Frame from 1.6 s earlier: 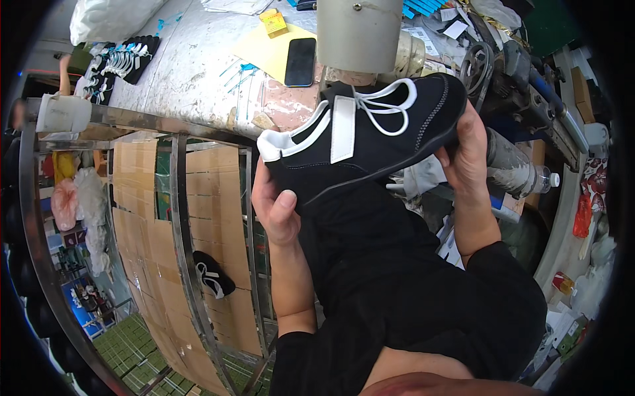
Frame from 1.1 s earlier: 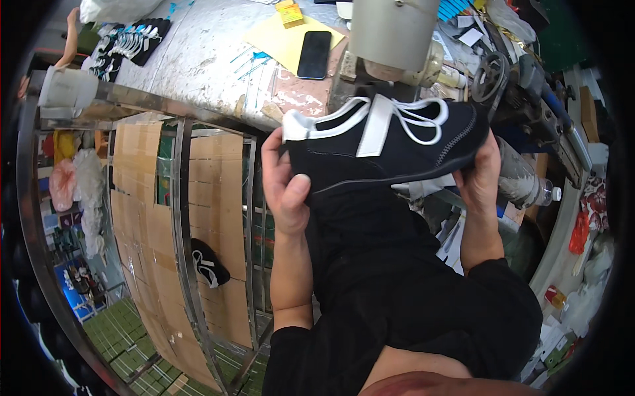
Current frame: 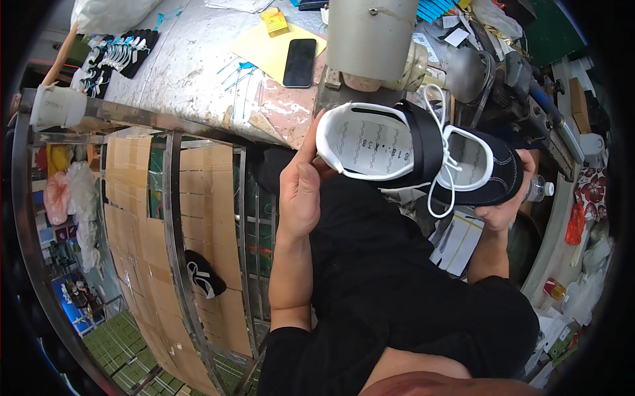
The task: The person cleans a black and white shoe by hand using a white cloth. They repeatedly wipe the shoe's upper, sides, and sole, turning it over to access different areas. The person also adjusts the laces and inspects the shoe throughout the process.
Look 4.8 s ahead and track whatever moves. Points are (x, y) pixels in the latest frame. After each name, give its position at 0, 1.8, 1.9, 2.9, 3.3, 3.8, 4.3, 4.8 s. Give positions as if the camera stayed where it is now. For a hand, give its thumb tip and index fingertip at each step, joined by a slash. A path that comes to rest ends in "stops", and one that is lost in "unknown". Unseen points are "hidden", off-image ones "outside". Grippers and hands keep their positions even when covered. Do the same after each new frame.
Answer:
black shoe with white laces: (422, 153) (333, 224) (329, 228) (315, 235) (319, 237) (315, 231) (311, 233) (311, 235)
small dark cleaning block: hidden hidden hidden (309, 191) (306, 202) (308, 171) (298, 186) (301, 174)
left hand: (300, 166)/(319, 116) (323, 253)/(301, 217) (320, 249)/(298, 214) (303, 204)/(293, 174) (309, 202)/(293, 172) (304, 202)/(286, 181) (302, 200)/(283, 181) (298, 204)/(280, 186)
right hand: (474, 213)/(516, 146) (356, 172)/(343, 146) (348, 175)/(335, 151) (317, 192)/(309, 182) (316, 204)/(309, 195) (315, 180)/(315, 173) (307, 192)/(307, 183) (309, 177)/(312, 170)

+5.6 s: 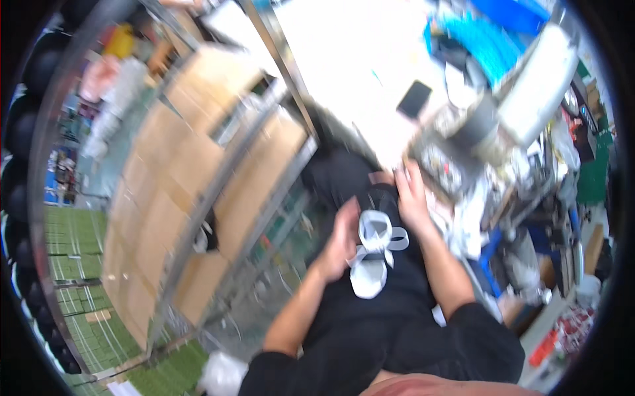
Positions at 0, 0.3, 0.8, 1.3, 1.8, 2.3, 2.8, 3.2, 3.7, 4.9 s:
black shoe with white laces: (375, 243) (367, 208) (330, 26) stops
black shoe with white laces: (206, 234) (206, 234) (206, 234) (206, 238) (277, 202) (383, 226) (383, 225) (390, 225) (384, 222) (413, 234)
small dark cleaning block: hidden hidden (435, 199) (416, 222) hidden hidden hidden (388, 239) (380, 233) hidden
left hand: (369, 250)/(355, 202) (351, 236)/(354, 213) (291, 169)/(286, 163) (209, 247)/(194, 241) (287, 241)/(276, 232) (360, 279)/(351, 268) (366, 227)/(366, 239) (372, 230)/(378, 238) (370, 233)/(374, 241) (390, 280)/(387, 275)
right hand: (399, 170)/(395, 166) (420, 161)/(420, 158) (431, 201)/(431, 197) (411, 219)/(411, 213) (410, 212)/(406, 202) (410, 185)/(405, 174) (415, 201)/(423, 186) (393, 242)/(397, 231) (382, 241)/(388, 238) (440, 197)/(424, 198)

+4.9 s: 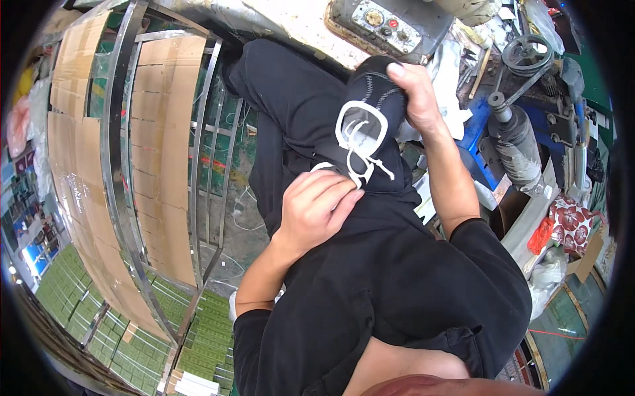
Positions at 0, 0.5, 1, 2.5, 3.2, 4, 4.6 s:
black shoe with white laces: (362, 124) (396, 113) (488, 94) (486, 82) (469, 75) (318, 145) (299, 183)
left hand: (350, 188)/(344, 182) (313, 164)/(289, 95) (409, 94)/outside outside/(376, 6) outside (289, 172)/(258, 131) (270, 191)/(255, 155)
right hand: (391, 65)/(368, 70) (501, 108)/(466, 63) (544, 183)/(548, 140) (559, 156)/(541, 113) (549, 134)/(516, 100) (397, 104)/(377, 133) (336, 186)/(321, 167)

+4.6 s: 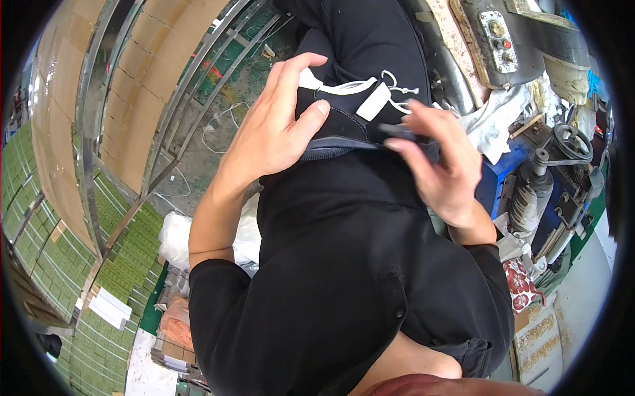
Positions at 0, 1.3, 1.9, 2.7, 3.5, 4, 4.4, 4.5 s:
black shoe with white laces: (357, 117) (364, 124) (374, 123) (364, 93) (349, 75) (355, 79) (369, 73) (371, 71)
small dark cleaning block: (395, 131) (381, 150) (465, 95) (454, 165) (340, 97) (358, 106) (370, 97) (363, 96)
left hand: (318, 109)/(319, 61) (338, 112)/(338, 77) (328, 136)/(306, 84) (300, 72)/(295, 45) (329, 93)/(313, 83) (334, 90)/(327, 84) (340, 85)/(333, 78) (347, 87)/(336, 79)
right hand: (399, 141)/(407, 114) (383, 159)/(381, 144) (476, 89)/(457, 83) (441, 157)/(459, 153) (350, 111)/(353, 90) (377, 120)/(372, 103) (383, 111)/(391, 90) (374, 115)/(380, 96)

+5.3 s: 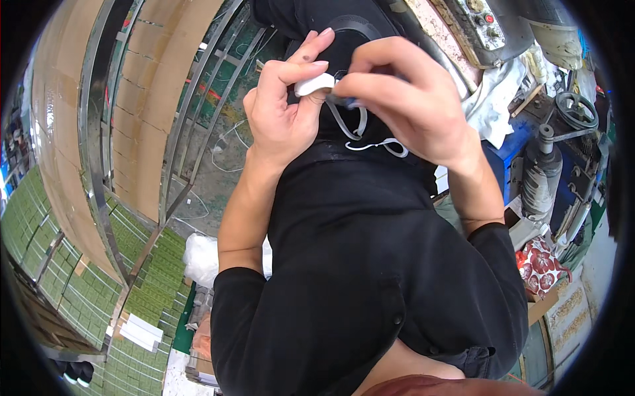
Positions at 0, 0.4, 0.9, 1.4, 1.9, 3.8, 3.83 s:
black shoe with white laces: (357, 104) (365, 109) (347, 113) (358, 129) (362, 138) stops
small dark cleaning block: (344, 100) (339, 90) (422, 8) (435, 92) hidden (412, 77) (413, 75)
left hand: (333, 78)/(316, 67) (333, 73)/(318, 64) (350, 13)/outside (393, 93)/(399, 76) (397, 95)/(407, 80) (390, 91)/(397, 72) (389, 88)/(396, 70)
right hand: (366, 96)/(350, 79) (362, 82)/(333, 73) (416, 8)/(416, 2) (431, 95)/(436, 86) (430, 97)/(427, 78) (403, 81)/(414, 71) (403, 78)/(414, 70)

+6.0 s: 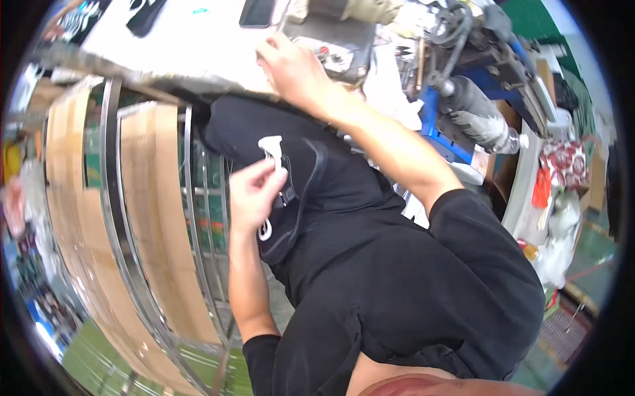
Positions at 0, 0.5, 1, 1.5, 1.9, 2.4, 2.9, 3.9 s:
black shoe with white laces: (293, 196) (308, 185) (307, 186) (289, 216) (297, 210) (287, 221) (332, 211) (344, 213)
white cloth: (387, 89) (381, 108) (407, 157) (507, 208) (500, 173) (474, 189) (430, 217) (471, 203)
clear plastic bottle: (511, 141) (511, 141) (511, 141) (511, 141) (511, 141) (509, 193) (488, 233) (509, 217)
left hand: (289, 169)/(291, 160) (322, 185)/(320, 179) (313, 183)/(308, 183) (286, 190)/(292, 190) (303, 193)/(301, 191) (282, 230)/(285, 215) (320, 222)/(327, 192) (339, 227)/(353, 190)
right hand: (277, 62)/(275, 52) (385, 83)/(391, 83) (451, 148)/(428, 137) (549, 221)/(549, 202) (516, 151)/(528, 147) (521, 187)/(515, 185) (479, 196)/(475, 203) (516, 196)/(510, 191)

